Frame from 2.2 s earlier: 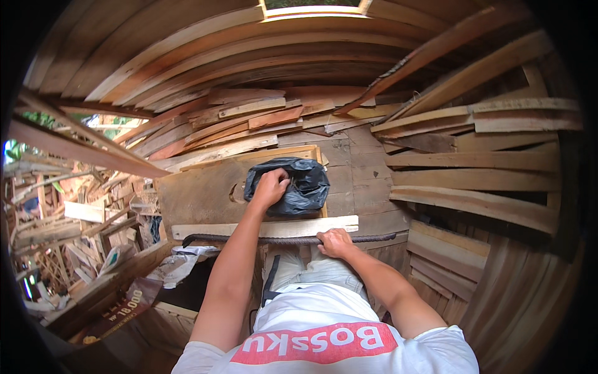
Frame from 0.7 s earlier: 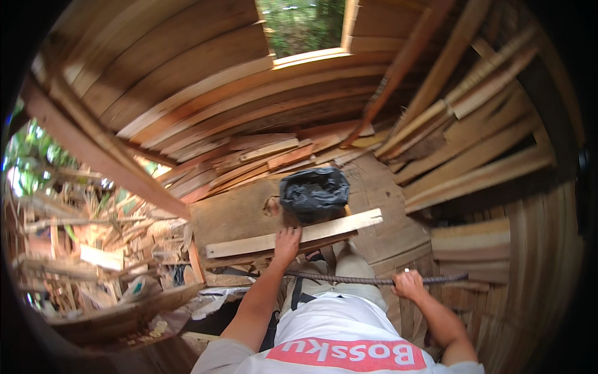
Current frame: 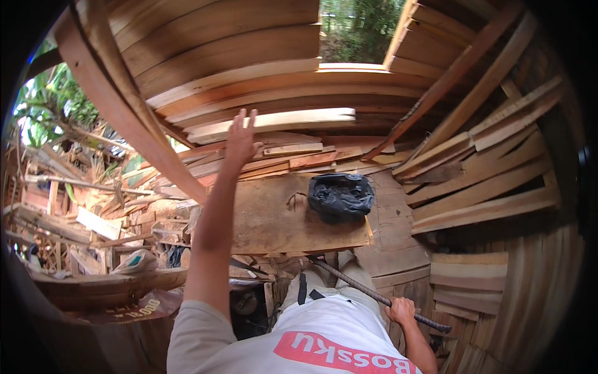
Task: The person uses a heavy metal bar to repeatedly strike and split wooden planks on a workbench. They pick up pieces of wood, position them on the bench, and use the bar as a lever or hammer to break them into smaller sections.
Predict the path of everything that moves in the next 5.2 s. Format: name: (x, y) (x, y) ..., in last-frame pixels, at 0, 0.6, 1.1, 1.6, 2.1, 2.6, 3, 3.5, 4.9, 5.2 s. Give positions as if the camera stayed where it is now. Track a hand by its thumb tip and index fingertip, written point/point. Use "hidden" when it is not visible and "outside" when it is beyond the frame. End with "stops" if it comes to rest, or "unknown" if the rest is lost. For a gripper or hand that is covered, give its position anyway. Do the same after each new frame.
dark ribbed metal crowbar: (360, 287) (374, 294) (379, 302) (383, 331) (364, 350) (373, 333) (387, 330) (392, 319) (443, 293) (440, 292)
narrow pale wooden plank: (271, 122) (254, 136) stops
wide brown wooden plank: (481, 209) (481, 209) (481, 209) (481, 209) (481, 209) (481, 209) (481, 209) (481, 209) (481, 209) (495, 188)
left hand: (261, 144)/(256, 114) (267, 248)/(262, 236) (272, 261)/(268, 254) (332, 262)/(330, 256) (334, 266)/(328, 259) (347, 269)/(342, 262) (342, 263)/(337, 256) (360, 248)/(356, 243) (511, 217)/(514, 192) (505, 207)/(507, 189)
right hand: (387, 308)/(392, 305) (387, 304)/(386, 304) (394, 317)/(393, 315) (375, 342)/(372, 341) (359, 346)/(359, 348) (365, 338)/(362, 339) (381, 335)/(375, 336) (388, 321)/(384, 326) (442, 295)/(434, 302) (437, 294)/(430, 302)

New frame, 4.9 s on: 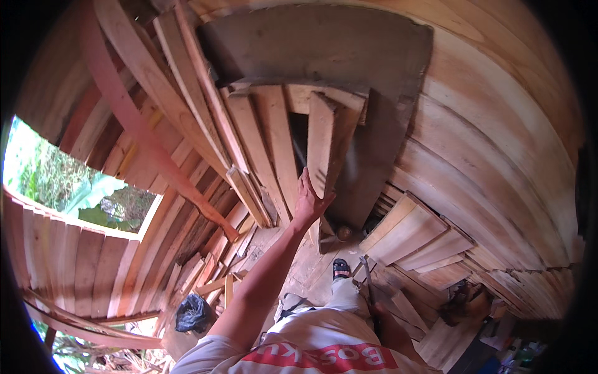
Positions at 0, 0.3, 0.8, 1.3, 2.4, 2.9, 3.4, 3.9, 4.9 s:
dark ribbed metal crowbar: (372, 295) (374, 292) (378, 286) (388, 272) (283, 245) (220, 291) (208, 329) (217, 346) (223, 345)
wide brown wooden plank: (320, 164) (313, 166) (274, 190) (251, 245) (231, 334) (211, 351) (208, 359) (216, 357) (224, 357)
left hand: (330, 196)/(302, 169) (322, 187)/(306, 166) (277, 208)/(275, 204) (239, 247)/(232, 245) (225, 344)/(222, 342) (198, 368)/(194, 366) outside/(189, 373) outside outside
right hand: (366, 302)/(370, 308) (367, 299)/(371, 306) (380, 304)/(384, 302) (390, 303)/(398, 305) (314, 279)/(326, 277) (264, 322)/(275, 317) (230, 338)/(243, 330) (233, 337)/(236, 328) (240, 335)/(240, 328)

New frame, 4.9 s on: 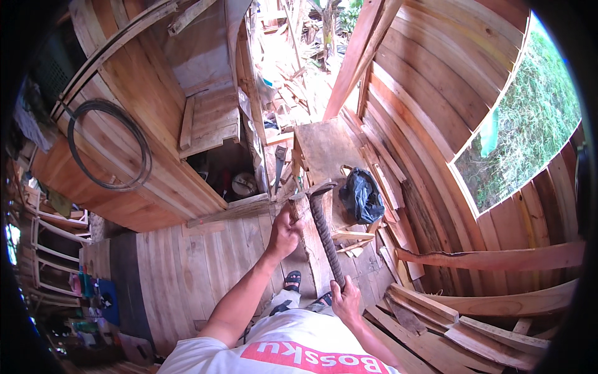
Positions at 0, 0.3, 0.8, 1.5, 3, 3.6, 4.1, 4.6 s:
dark ribbed metal crowbar: (330, 251) (332, 250) (334, 253) (348, 268) (326, 269) (337, 270) (331, 262) (307, 254)
wide brown wooden plank: (315, 238) (315, 238) (314, 240) (318, 235) (275, 226) (286, 235) stops
left hand: (304, 219)/(302, 203) (307, 223)/(308, 210) (305, 226)/(308, 211) (305, 227)/(309, 210) (259, 195)/(258, 194) (277, 205)/(277, 201) (280, 203)/(283, 194) (271, 197)/(274, 193)
right hand: (334, 284)/(340, 285) (334, 280)/(342, 284) (338, 285)/(343, 289) (347, 296)/(351, 301) (342, 309)/(351, 311) (359, 306)/(371, 308) (348, 300)/(358, 302) (324, 292)/(333, 295)

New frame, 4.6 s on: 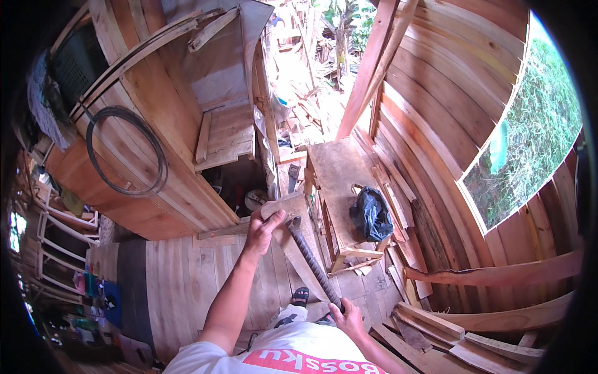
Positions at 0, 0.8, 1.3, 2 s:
dark ribbed metal crowbar: (316, 268) (306, 269) (303, 266) (295, 262)
left hand: (284, 212)/(286, 207) (272, 221)/(274, 203) (271, 223)/(282, 219) (269, 222)/(274, 218)
right hand: (331, 305)/(339, 309) (319, 302)/(326, 303) (314, 298)/(322, 301) (306, 291)/(314, 293)

